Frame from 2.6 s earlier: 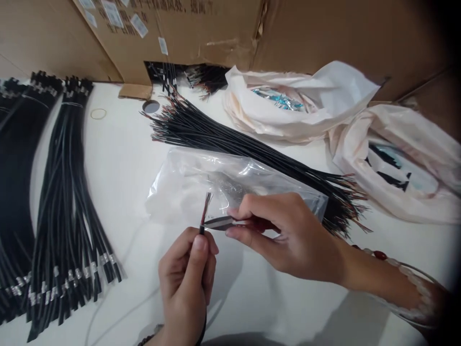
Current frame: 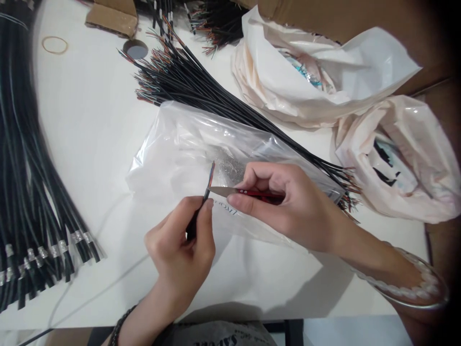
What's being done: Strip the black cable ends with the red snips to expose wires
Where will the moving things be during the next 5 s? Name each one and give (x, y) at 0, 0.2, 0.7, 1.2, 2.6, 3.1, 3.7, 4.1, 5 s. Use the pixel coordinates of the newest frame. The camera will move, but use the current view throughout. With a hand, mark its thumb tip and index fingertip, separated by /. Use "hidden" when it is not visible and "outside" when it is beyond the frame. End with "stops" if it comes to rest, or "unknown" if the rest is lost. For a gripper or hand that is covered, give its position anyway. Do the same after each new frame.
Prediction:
black cable with stripped ends: (192, 227) (195, 226) (197, 215) (207, 198) hidden hidden hidden hidden hidden
left hand: (204, 206)/(208, 218) (204, 202)/(207, 216) (205, 197)/(203, 214) (207, 198)/(206, 213) unknown
right hand: (219, 207)/(254, 205) (212, 203)/(251, 204) (223, 199)/(253, 201) (227, 202)/(251, 198) unknown

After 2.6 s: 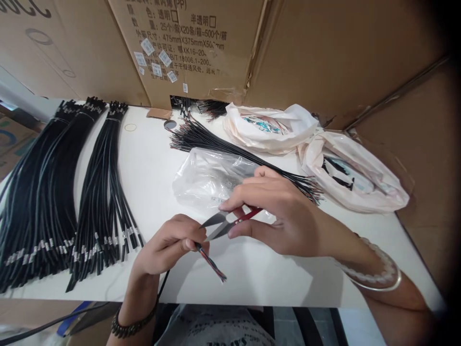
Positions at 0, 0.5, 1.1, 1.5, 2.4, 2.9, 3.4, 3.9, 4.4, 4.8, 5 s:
black cable with stripped ends: (164, 282) (160, 289) (151, 300) (205, 272) (210, 258) (173, 283) (189, 255) (190, 247) (180, 250) (178, 255) (178, 255)
red snips: (232, 220) (226, 229) (232, 242) (235, 244) (238, 239) (240, 230) (237, 182) (239, 178) (240, 194) (243, 209) (243, 210)
left hand: (197, 240)/(206, 259) (191, 249)/(193, 269) (197, 258)/(196, 277) (203, 266)/(198, 283) (211, 256)/(215, 272) (213, 245)/(216, 268) (217, 184)/(209, 201) (217, 181)/(209, 192) (216, 210)/(207, 231) (219, 225)/(210, 249) (219, 225)/(209, 248)
right hand: (222, 232)/(230, 219) (215, 239)/(221, 234) (223, 255)/(229, 249) (230, 256)/(233, 251) (230, 244)/(237, 241) (232, 237)/(239, 236) (222, 192)/(235, 187) (223, 174)/(238, 181) (233, 205)/(232, 197) (235, 220)/(232, 213) (235, 220)/(233, 216)

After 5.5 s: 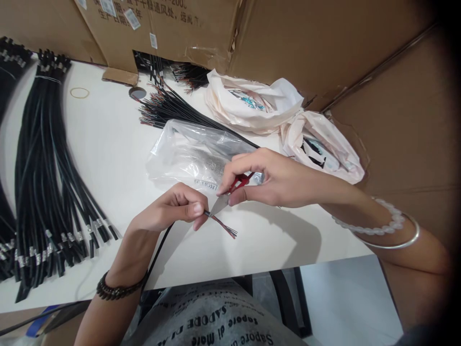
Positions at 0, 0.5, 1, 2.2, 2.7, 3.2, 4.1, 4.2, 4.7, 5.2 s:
black cable with stripped ends: (160, 247) (162, 248) (171, 248) (130, 316) outside (219, 305) (180, 274) (179, 268) (164, 291) (161, 305)
red snips: (232, 190) (234, 191) (243, 142) (241, 335) (255, 307) (206, 276) (239, 293) (234, 302) (242, 320) (250, 316)
left hand: (204, 207)/(193, 230) (205, 206)/(194, 231) (207, 165)/(200, 185) unknown
right hand: (225, 201)/(225, 201) (225, 203)/(228, 201) (232, 146)/(232, 143) (230, 336)/(221, 341) (281, 296)/(253, 270) (228, 259)/(209, 254) (215, 276)/(228, 229) (211, 278)/(225, 244) (216, 302)/(214, 280) (217, 304)/(219, 297)

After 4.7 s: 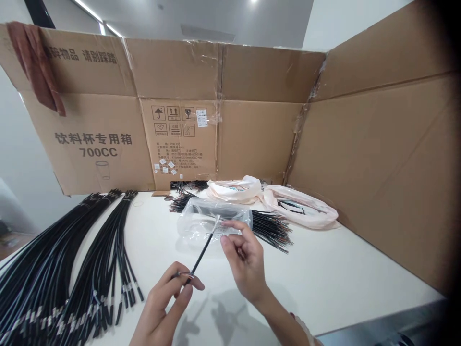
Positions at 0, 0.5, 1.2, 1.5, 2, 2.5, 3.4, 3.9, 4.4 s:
black cable with stripped ends: (197, 263) (195, 279) (188, 321) (158, 332) (193, 309) (201, 296) (156, 300) (145, 296) (164, 280)
red snips: (240, 253) (244, 252) (254, 306) (246, 310) (244, 325) (243, 315) (237, 305) (226, 306) (206, 264)
left hand: (192, 284)/(199, 294) (189, 289)/(197, 300) (192, 326)/(203, 305) (207, 303)/(216, 310) (192, 309)/outside (191, 302)/(205, 278) (188, 294)/(202, 286) (188, 299)/(207, 292) (179, 305)/(186, 319)
right hand: (223, 235)/(221, 228) (224, 239)/(225, 240) (223, 277)/(224, 284) (221, 277)/(220, 282) (213, 290)/(210, 297) (209, 289)/(214, 295) (195, 329)/(195, 291) (214, 316)/(203, 295) (192, 315)/(205, 312)

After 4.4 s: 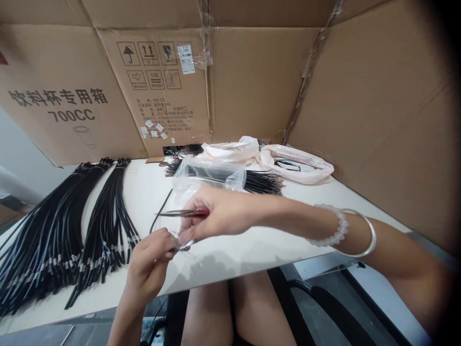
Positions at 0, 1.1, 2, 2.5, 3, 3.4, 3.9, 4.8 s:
black cable with stripped ends: (152, 229) (163, 233) (134, 234) (116, 252) (99, 281) (87, 288) (93, 287) (109, 276)
red snips: (191, 212) (211, 239) (255, 227) (232, 252) (206, 327) (224, 328) (225, 252) (216, 250)
left hand: (173, 247)/(181, 257) (186, 259)/(190, 274) (179, 238)/(191, 233) (177, 238)/(189, 230) (169, 244)/(180, 231) (157, 249)/(171, 237) (165, 246)/(179, 233) (180, 269)/(188, 285)
right hand: (178, 253)/(190, 250) (181, 293)/(185, 266) (212, 225)/(210, 225) (216, 232)/(210, 232) (196, 286)/(193, 281) (209, 290)/(200, 281) (179, 278)/(187, 258) (199, 268)/(196, 272)

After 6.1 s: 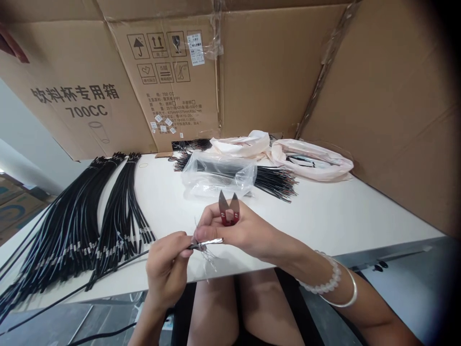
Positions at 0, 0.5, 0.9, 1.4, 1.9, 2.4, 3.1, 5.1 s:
black cable with stripped ends: (130, 261) (137, 260) (128, 274) (205, 243) (213, 223) (207, 222) (199, 230) (181, 207)
red snips: (230, 214) (222, 205) (234, 156) (240, 159) (225, 171) (216, 171) (215, 166) hidden
left hand: (192, 247)/(201, 248) (197, 241)/(209, 244) (181, 208)/(186, 209) (211, 182)/(212, 180) (211, 183)/(210, 177) (208, 182)/(208, 176) (211, 171)/(216, 178) (206, 162)/(207, 169)
right hand: (188, 252)/(203, 241) (195, 251)/(208, 240) (202, 165)/(212, 180) (233, 163)/(234, 167) (222, 172)/(224, 174) (214, 175)/(217, 176) (215, 172)/(217, 171) unknown

